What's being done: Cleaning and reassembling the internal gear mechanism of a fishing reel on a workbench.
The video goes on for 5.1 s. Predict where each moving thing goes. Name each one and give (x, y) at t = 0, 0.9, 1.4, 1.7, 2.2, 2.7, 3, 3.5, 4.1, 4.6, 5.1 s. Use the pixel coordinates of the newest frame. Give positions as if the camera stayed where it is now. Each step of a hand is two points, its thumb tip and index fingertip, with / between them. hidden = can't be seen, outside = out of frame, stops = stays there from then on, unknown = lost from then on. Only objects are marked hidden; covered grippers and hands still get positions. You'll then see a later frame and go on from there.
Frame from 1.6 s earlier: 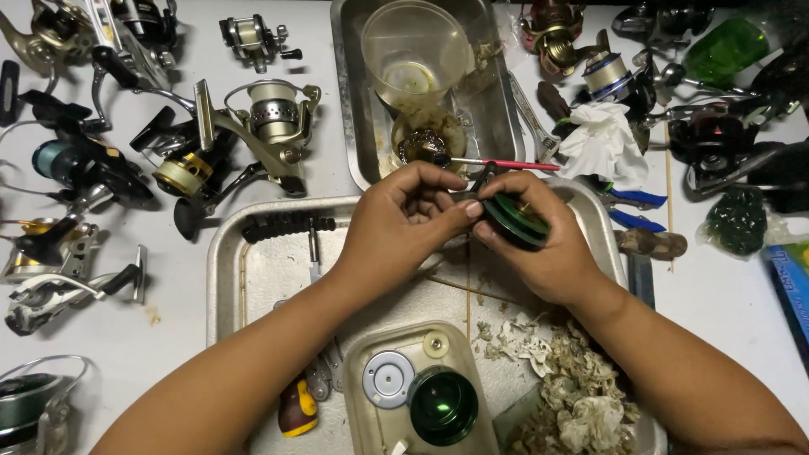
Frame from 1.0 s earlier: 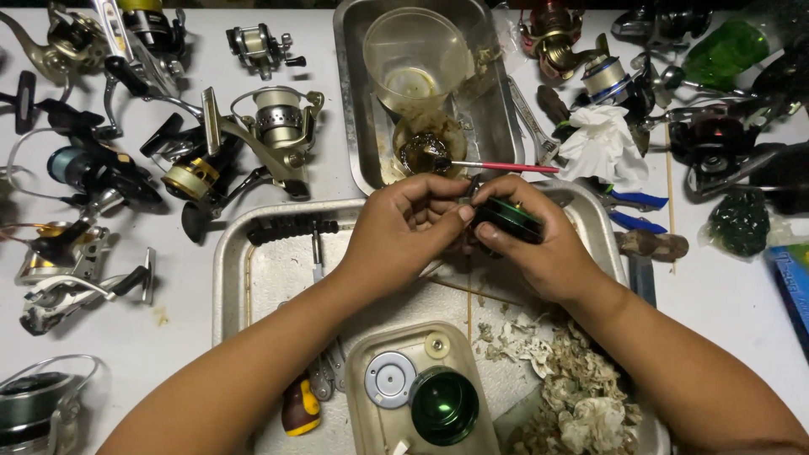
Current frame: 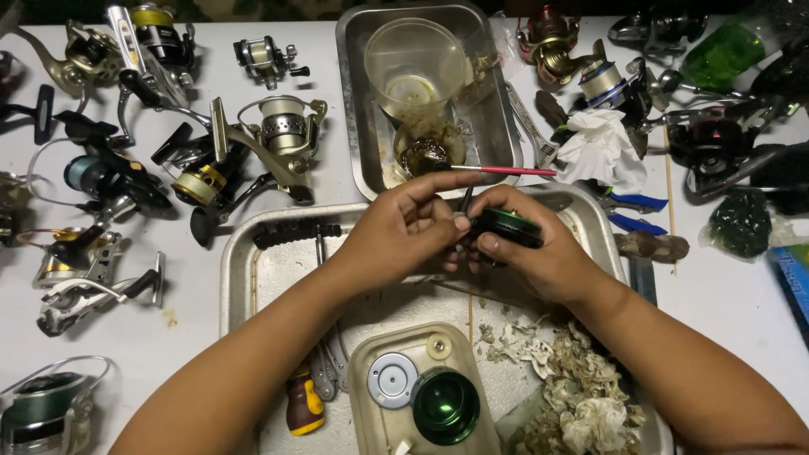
green fishing reel with black crank handle: (506, 227) (495, 238) (501, 234) (497, 235) (497, 238) (498, 240) (500, 238) (501, 230) (499, 234) (485, 247) (476, 255)
left hand: (461, 224)/(473, 181) (452, 201)/(467, 187) (454, 220)/(472, 186) (455, 212)/(473, 186) (457, 211)/(468, 194) (458, 215)/(467, 200) (463, 221)/(481, 197) (460, 209)/(459, 189) (435, 188)/(434, 184) (450, 214)/(456, 186) (455, 214)/(457, 218)
right hand: (478, 242)/(473, 216) (463, 254)/(463, 225) (464, 250)/(463, 218) (458, 250)/(459, 222) (459, 255)/(462, 224) (452, 262)/(456, 225) (466, 260)/(467, 225) (463, 250)/(466, 213) (462, 246)/(483, 210) (464, 244)/(471, 221) (467, 258)/(464, 228)

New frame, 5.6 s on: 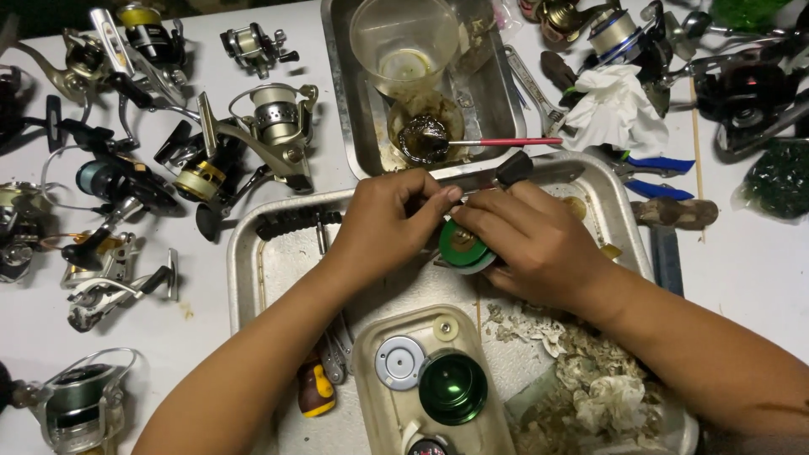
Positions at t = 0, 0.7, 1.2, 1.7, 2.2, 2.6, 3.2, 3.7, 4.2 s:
green fishing reel with black crank handle: (466, 243) (463, 245) (471, 237) (473, 235) (477, 228) (480, 228) (472, 237) stops
left hand: (453, 194)/(445, 204) (447, 202)/(454, 193) (445, 192)/(444, 182) (457, 192)/(439, 199) (448, 192)/(446, 191) (446, 199)/(454, 198) (449, 201)/(452, 202) (458, 197)/(458, 185) (453, 196)/(452, 199)
right hand: (468, 250)/(457, 217) (473, 248)/(454, 224) (472, 237)/(454, 212) (468, 238)/(462, 210) (469, 233)/(466, 207) (466, 236)/(467, 209) (467, 248)/(457, 216) (476, 244)/(458, 213) (463, 236)/(459, 213)

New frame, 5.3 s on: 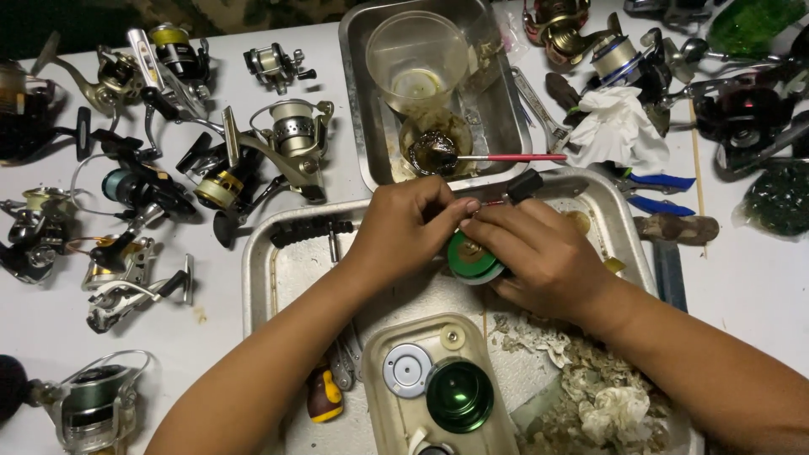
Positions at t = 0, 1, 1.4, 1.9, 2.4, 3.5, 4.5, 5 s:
green fishing reel with black crank handle: (474, 253) (479, 255) (485, 246) (490, 234) (496, 224) (478, 249) (473, 256) (472, 256)
left hand: (469, 205)/(452, 217) (466, 213)/(452, 219) (456, 205)/(448, 211) (433, 171)/(444, 181) (436, 178)/(442, 166) (456, 209)/(460, 194) (458, 215)/(460, 210) (457, 214)/(459, 212)
right hand: (471, 259)/(458, 226) (470, 258)/(467, 235) (471, 247)/(474, 227) (470, 236)/(475, 217) (468, 231)/(478, 206) (475, 250)/(470, 226) (481, 254)/(463, 227) (484, 254)/(464, 226)

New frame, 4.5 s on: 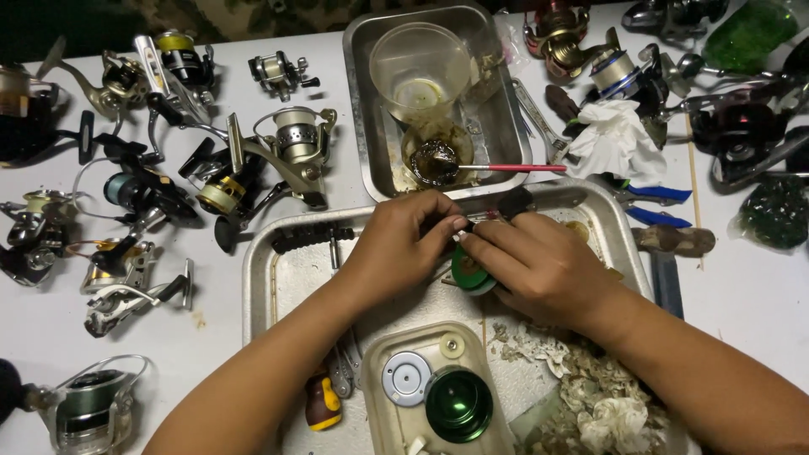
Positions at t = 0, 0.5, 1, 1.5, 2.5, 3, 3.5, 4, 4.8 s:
green fishing reel with black crank handle: (474, 265) (473, 265) (471, 266) (470, 272) (475, 271) (477, 272) (476, 273) (472, 282) (481, 266)
left hand: (460, 224)/(461, 220) (459, 224)/(460, 222) (463, 221)/(461, 223) (468, 225)/(452, 231) (462, 226)/(452, 231) (460, 228)/(455, 231) (460, 223)/(456, 236) (472, 226)/(451, 237) (460, 221)/(466, 222)
right hand: (482, 264)/(464, 237) (485, 264)/(465, 236) (486, 260)/(466, 237) (475, 270)/(454, 246) (487, 272)/(465, 246) (485, 276)/(465, 244) (487, 274)/(467, 245) (484, 284)/(462, 253) (485, 273)/(469, 237)

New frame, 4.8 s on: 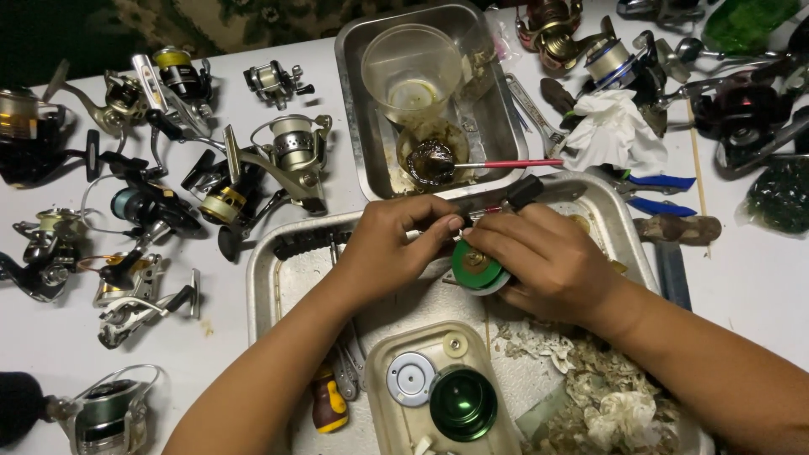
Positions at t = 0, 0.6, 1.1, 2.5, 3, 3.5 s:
green fishing reel with black crank handle: (479, 264) (484, 259) (500, 244) (500, 242) (508, 234) (509, 224)
left hand: (456, 220)/(463, 221) (456, 216)/(464, 220) (421, 184)/(430, 185) (456, 205)/(460, 203) (457, 207)/(461, 205) (451, 200)/(457, 198)
right hand: (483, 271)/(466, 235) (477, 254)/(471, 234) (476, 244)/(483, 223) (471, 246)/(475, 221) (478, 241)/(482, 216) (474, 238)/(481, 207)

